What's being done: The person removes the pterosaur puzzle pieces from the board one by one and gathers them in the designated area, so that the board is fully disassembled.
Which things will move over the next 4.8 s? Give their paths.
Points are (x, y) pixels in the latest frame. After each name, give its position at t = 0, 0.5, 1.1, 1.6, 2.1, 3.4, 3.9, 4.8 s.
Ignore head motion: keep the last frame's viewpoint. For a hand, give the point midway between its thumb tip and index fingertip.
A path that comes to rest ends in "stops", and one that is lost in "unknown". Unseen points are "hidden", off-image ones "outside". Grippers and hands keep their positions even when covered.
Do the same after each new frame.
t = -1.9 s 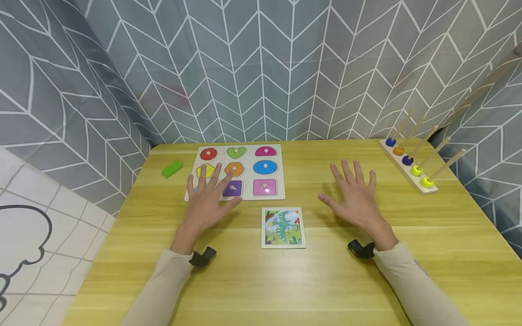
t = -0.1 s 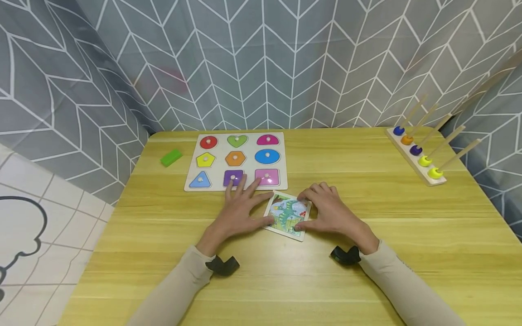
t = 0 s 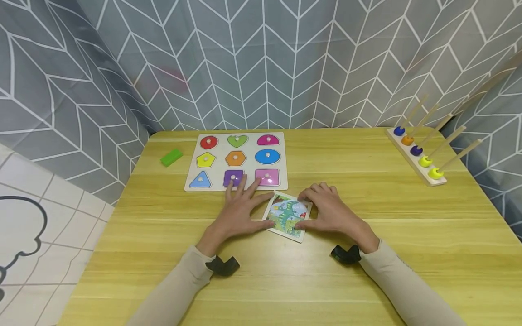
jigsaw piece with dark green foliage: (279, 201) (285, 200) (289, 200) (292, 201) (291, 202) hidden hidden hidden

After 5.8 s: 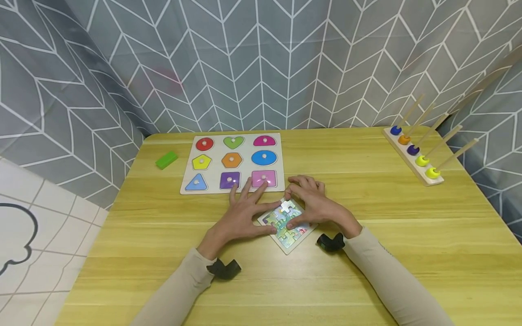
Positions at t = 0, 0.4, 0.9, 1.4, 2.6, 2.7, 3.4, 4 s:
square wooden dinosaur puzzle board: (287, 225) (287, 224) (287, 224) (290, 221) (292, 215) stops
right hand: (286, 215) (285, 212) (288, 207) (287, 201) (280, 203) (280, 203) (280, 202) (281, 198)

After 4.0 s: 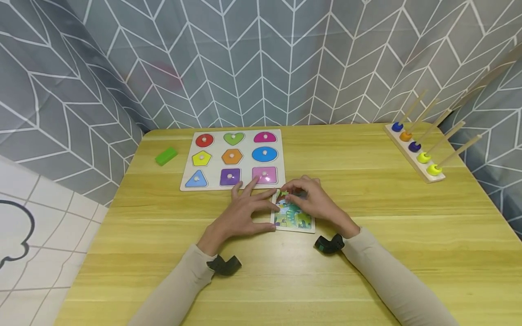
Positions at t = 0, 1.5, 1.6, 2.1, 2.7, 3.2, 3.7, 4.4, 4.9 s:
jigsaw piece with dark green foliage: (282, 197) (311, 174) (311, 174) (312, 166) (310, 158) stops
right hand: (281, 195) (312, 173) (312, 173) (313, 164) (311, 155) (311, 154) (311, 154) (312, 151) (314, 151)

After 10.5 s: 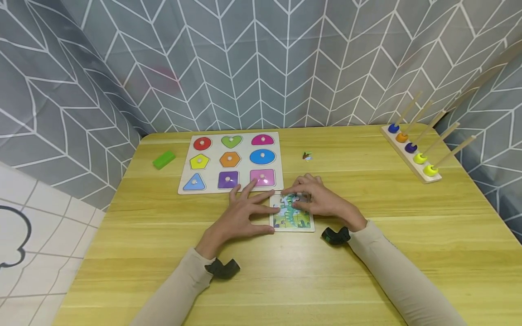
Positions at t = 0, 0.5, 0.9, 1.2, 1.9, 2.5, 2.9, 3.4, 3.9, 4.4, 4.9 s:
jigsaw piece with teal dinosaur head: (290, 198) (292, 194) (309, 179) (321, 170) (327, 165) (325, 157) stops
right hand: (285, 201) (289, 194) (307, 179) (320, 171) (327, 164) (325, 156) (325, 154) (325, 153) (327, 152) (328, 154) (318, 170)

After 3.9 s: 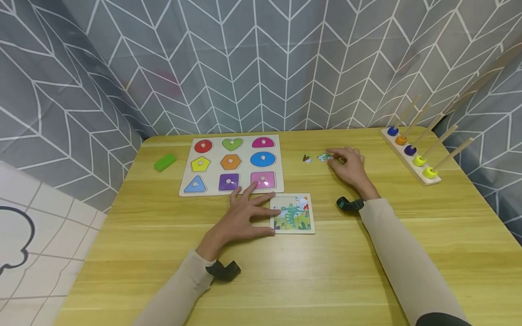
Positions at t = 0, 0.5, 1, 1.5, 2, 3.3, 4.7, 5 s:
right hand: (327, 155) (328, 156) (318, 172) (304, 193) (297, 209) (296, 211) (295, 203) (295, 203)

